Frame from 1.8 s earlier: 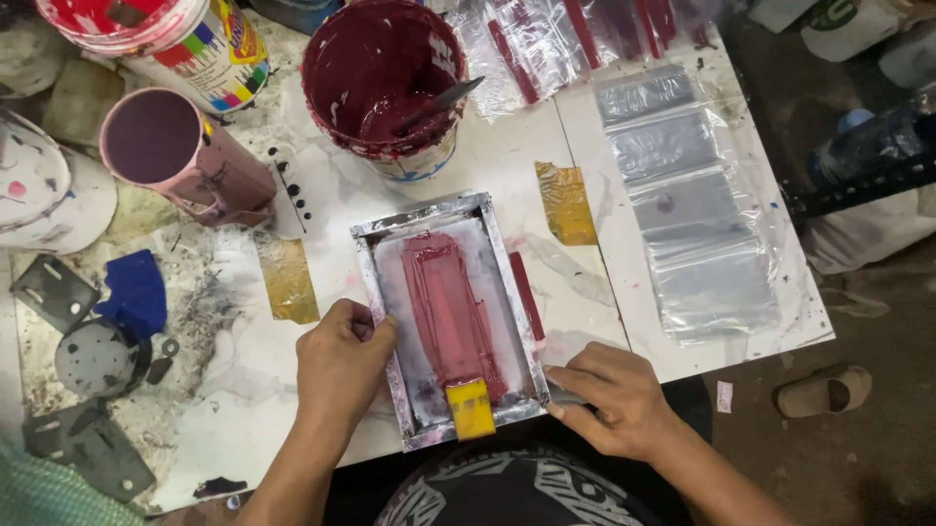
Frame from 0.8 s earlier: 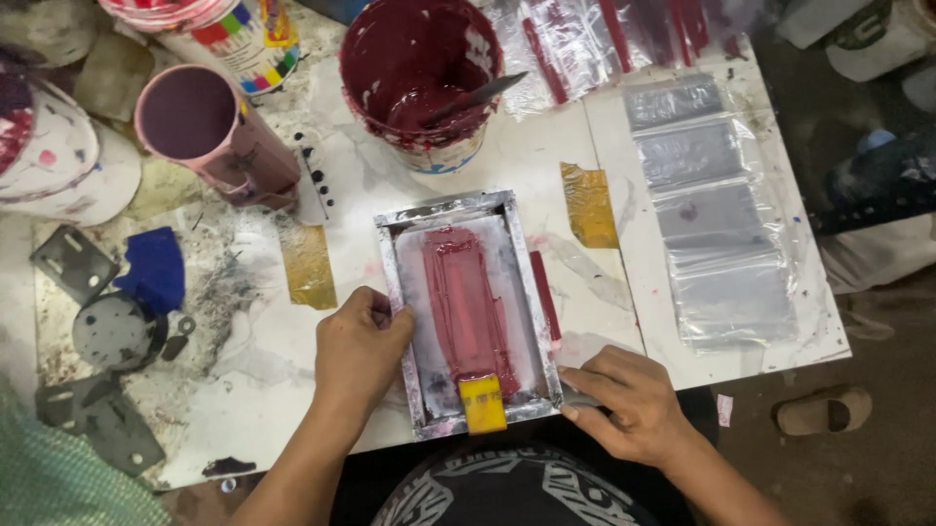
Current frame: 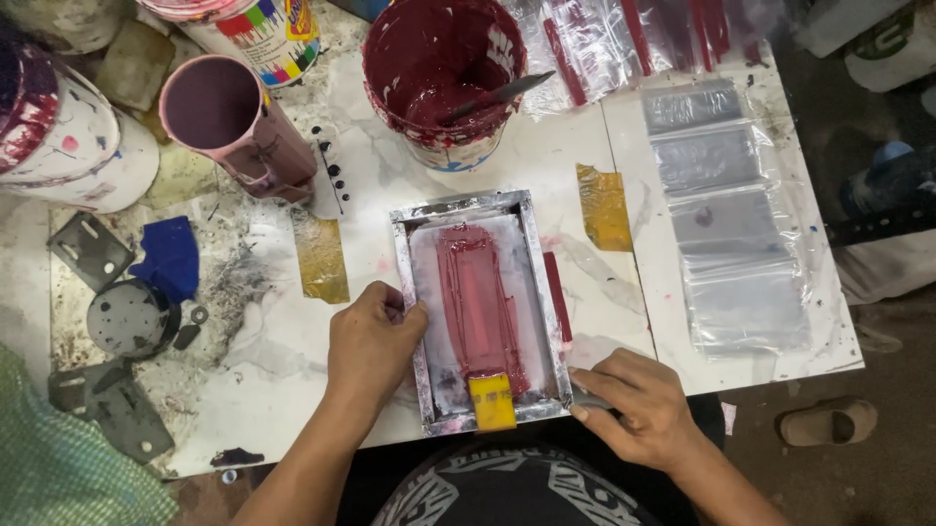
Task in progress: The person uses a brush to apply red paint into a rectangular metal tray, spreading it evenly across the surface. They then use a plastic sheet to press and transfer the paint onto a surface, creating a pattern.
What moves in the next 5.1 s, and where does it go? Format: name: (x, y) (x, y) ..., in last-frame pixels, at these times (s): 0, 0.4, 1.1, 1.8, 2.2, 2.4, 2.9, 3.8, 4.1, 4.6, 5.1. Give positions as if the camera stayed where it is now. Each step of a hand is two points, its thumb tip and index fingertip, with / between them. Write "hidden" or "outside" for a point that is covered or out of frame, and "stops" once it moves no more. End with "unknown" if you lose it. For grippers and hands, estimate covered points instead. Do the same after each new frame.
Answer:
rectangular metal screen frame: (480, 311) (479, 310) (478, 308) (475, 316) (472, 321) (471, 319) (464, 324) stops
yellow squeegee: (491, 402) (491, 402) (491, 402) (491, 402) (491, 402) (487, 400) (482, 365) (458, 224) (467, 321) (471, 343) (480, 260)
left hand: (420, 306)/(406, 316) (422, 304)/(405, 314) (430, 305)/(414, 292) (456, 396)/(425, 335) (465, 425)/(428, 339) (467, 424)/(427, 341) (454, 437)/(424, 349) stops
right hand: (573, 402)/(573, 374) (572, 401)/(572, 373) (561, 383)/(558, 352) (562, 381)/(556, 351) (545, 378)/(557, 369) (486, 429)/(482, 382) (486, 368)/(500, 370) (463, 224)/(463, 221) (473, 322)/(471, 319) (472, 348)/(475, 341) (490, 264)/(488, 258)

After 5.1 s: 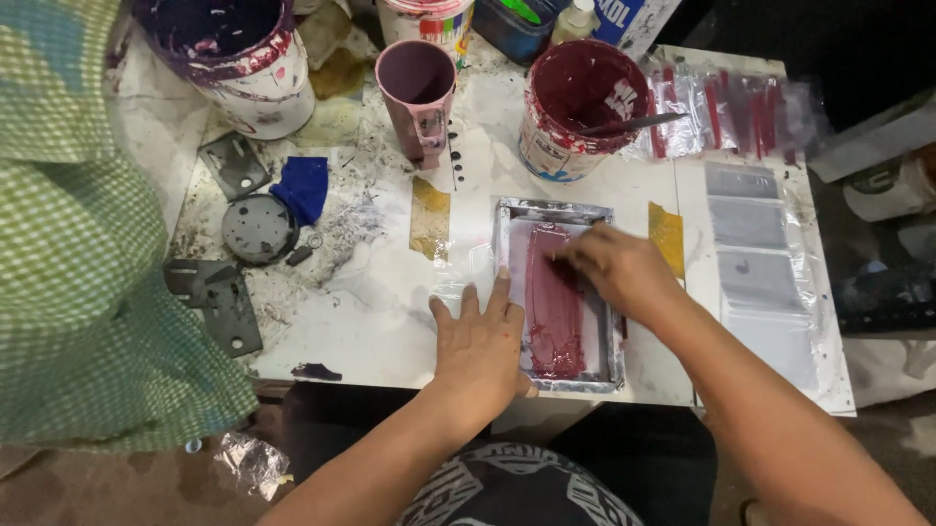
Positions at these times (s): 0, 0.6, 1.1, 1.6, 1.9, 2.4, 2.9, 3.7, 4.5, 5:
yellow squeegee: (562, 259) (553, 326) (567, 272) (547, 249) (561, 348) (553, 232) (553, 340) (555, 236) (552, 349) (555, 223)
right hand: (572, 263)/(571, 257) (567, 337)/(560, 334) (577, 284)/(574, 274) (550, 256)/(548, 251) (577, 362)/(571, 357) (562, 235)/(562, 233) (568, 354)/(565, 352) (567, 241)/(570, 236) (556, 353)/(565, 356) (560, 229)/(561, 222)

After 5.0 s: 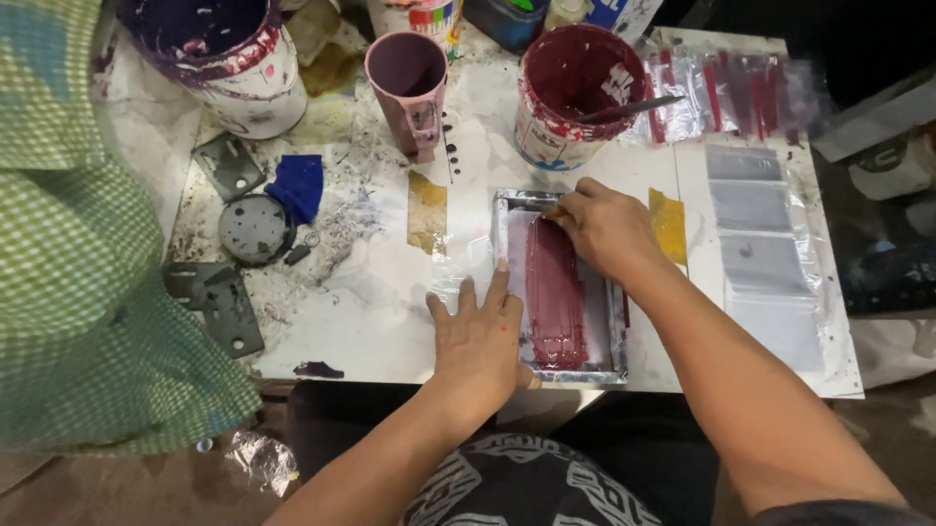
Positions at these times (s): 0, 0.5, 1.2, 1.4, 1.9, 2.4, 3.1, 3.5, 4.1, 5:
yellow squeegee: (554, 213) (557, 345) (572, 347) (572, 296) (562, 209) (551, 228) (565, 213) (550, 225) (553, 318) (560, 354)
right hand: (560, 219)/(560, 212) (575, 365)/(566, 359) (589, 359)/(592, 361) (598, 302)/(588, 298) (575, 214)/(574, 201) (564, 234)/(561, 228) (573, 213)/(570, 208) (558, 226)/(562, 224) (583, 321)/(550, 307) (567, 373)/(561, 364)

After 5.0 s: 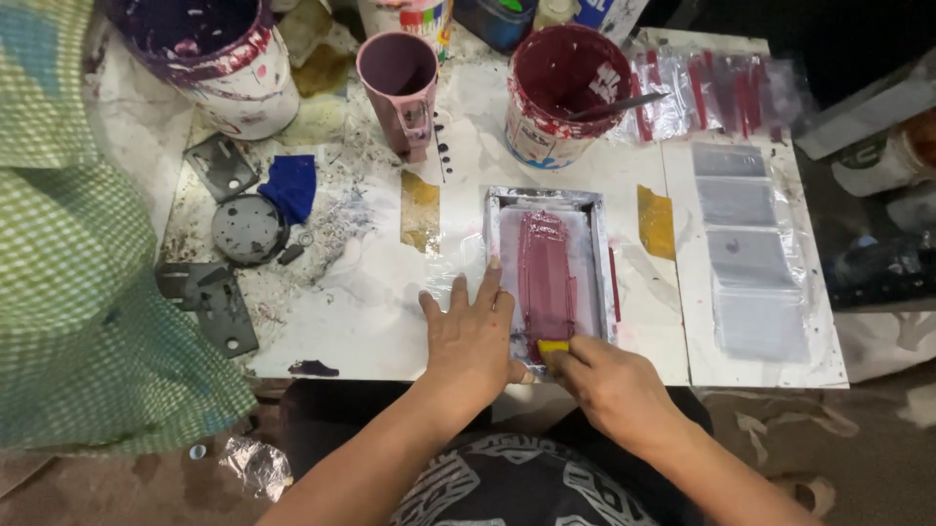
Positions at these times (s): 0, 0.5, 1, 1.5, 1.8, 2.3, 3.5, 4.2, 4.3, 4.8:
rectangular metal screen frame: (547, 282) (549, 284) (549, 284) (547, 284) (547, 285) (546, 286) (475, 259) (477, 291) stops
yellow squeegee: (553, 349) (560, 359) (485, 361) stops
left hand: (525, 376)/(505, 300) (527, 376)/(505, 300) (517, 319)/(499, 298) (504, 281)/(478, 281) (500, 280)/(479, 286) (499, 282)/(478, 285) (423, 265)/(410, 266) (422, 286)/(405, 294) stops
right hand: (560, 367)/(554, 358) (560, 392)/(565, 344) (678, 310)/(677, 296) (670, 313)/(671, 296) (668, 311)/(669, 298) (668, 311)/(670, 298) (670, 310)/(668, 305) (671, 313)/(672, 301) (670, 314)/(671, 301) (668, 327)/(685, 307)

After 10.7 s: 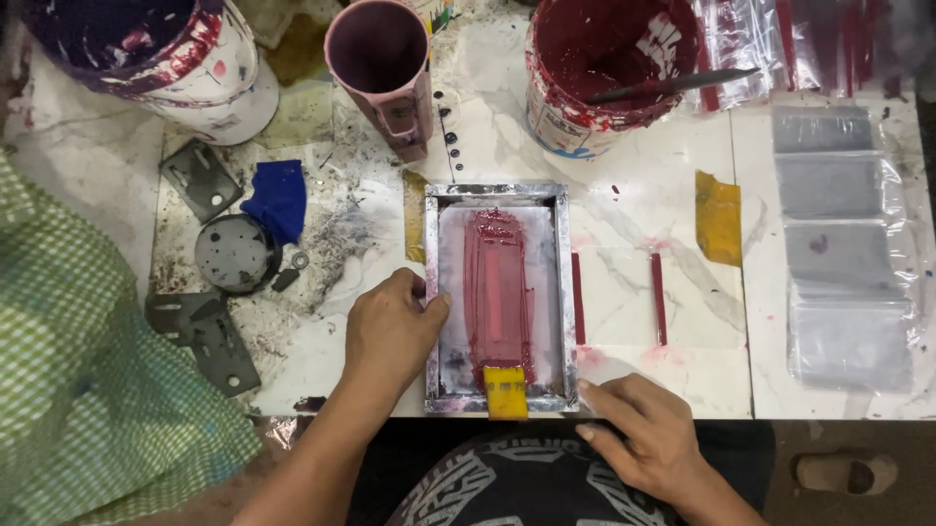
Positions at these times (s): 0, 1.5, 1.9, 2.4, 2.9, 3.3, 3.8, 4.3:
left hand: (441, 296)/(422, 298) (438, 296)/(421, 302) (437, 296)/(422, 304) (437, 297)/(421, 300) (440, 295)/(422, 298) (442, 298)/(422, 268) (442, 322)/(415, 274) (470, 387)/(440, 319)

